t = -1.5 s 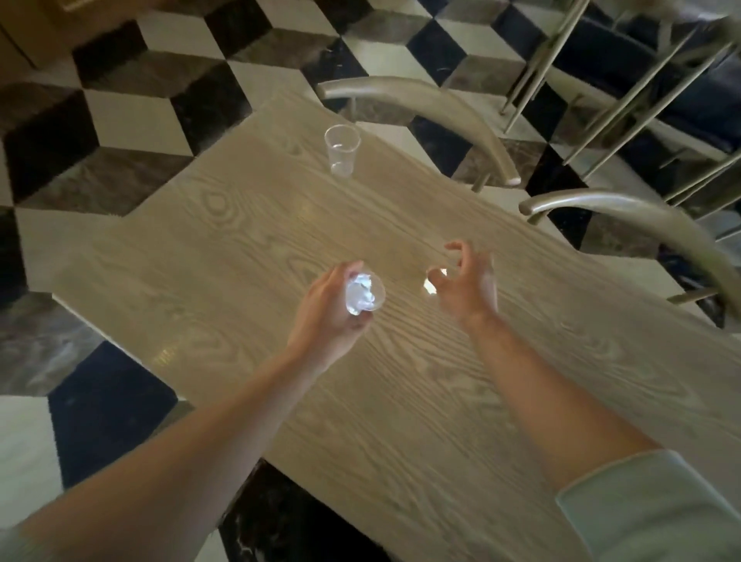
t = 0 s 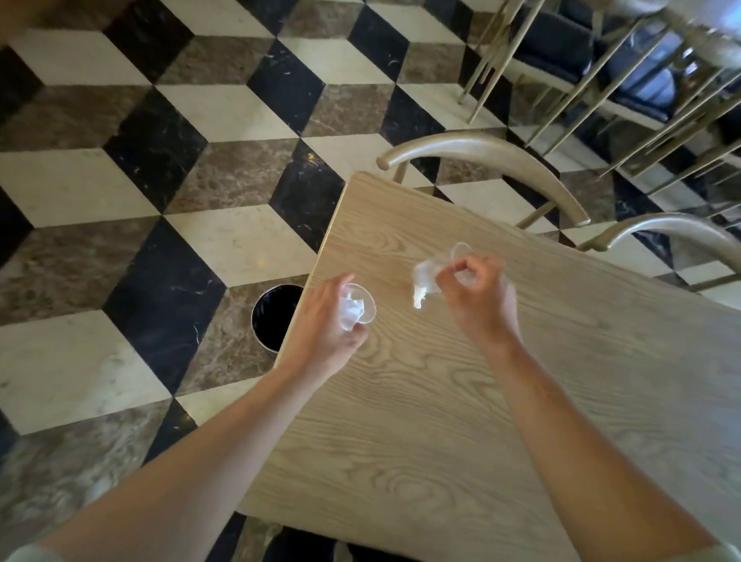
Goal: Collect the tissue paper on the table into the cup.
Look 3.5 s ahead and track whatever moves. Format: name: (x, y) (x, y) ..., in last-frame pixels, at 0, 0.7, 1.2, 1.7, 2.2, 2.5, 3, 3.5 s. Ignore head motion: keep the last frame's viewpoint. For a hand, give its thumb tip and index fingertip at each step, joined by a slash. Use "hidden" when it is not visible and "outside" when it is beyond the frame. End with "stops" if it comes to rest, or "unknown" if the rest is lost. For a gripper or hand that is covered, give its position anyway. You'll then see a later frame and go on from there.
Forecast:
clear plastic cup with tissue: (355, 306) (367, 303) (363, 311) (390, 298) (376, 311) (332, 340) (142, 338) (185, 314)
empty clear plastic cup: (459, 262) (459, 262) (459, 262) (473, 269) (412, 288) (339, 334) (171, 326) (213, 305)
small white tissue piece: (420, 292) (423, 293) (381, 307) hidden hidden hidden hidden hidden
left hand: (359, 325)/(350, 274) (379, 325)/(362, 282) (380, 329)/(363, 292) (401, 317)/(382, 283) (387, 330)/(377, 288) (345, 362)/(336, 312) (182, 354)/(164, 307) (162, 342)/(148, 273)
right hand: (440, 273)/(444, 277) (416, 292)/(421, 269) (360, 307)/(366, 307) (462, 275)/(478, 264) (403, 309)/(389, 301) (356, 359)/(317, 333) (122, 361)/(128, 334) (187, 313)/(191, 316)

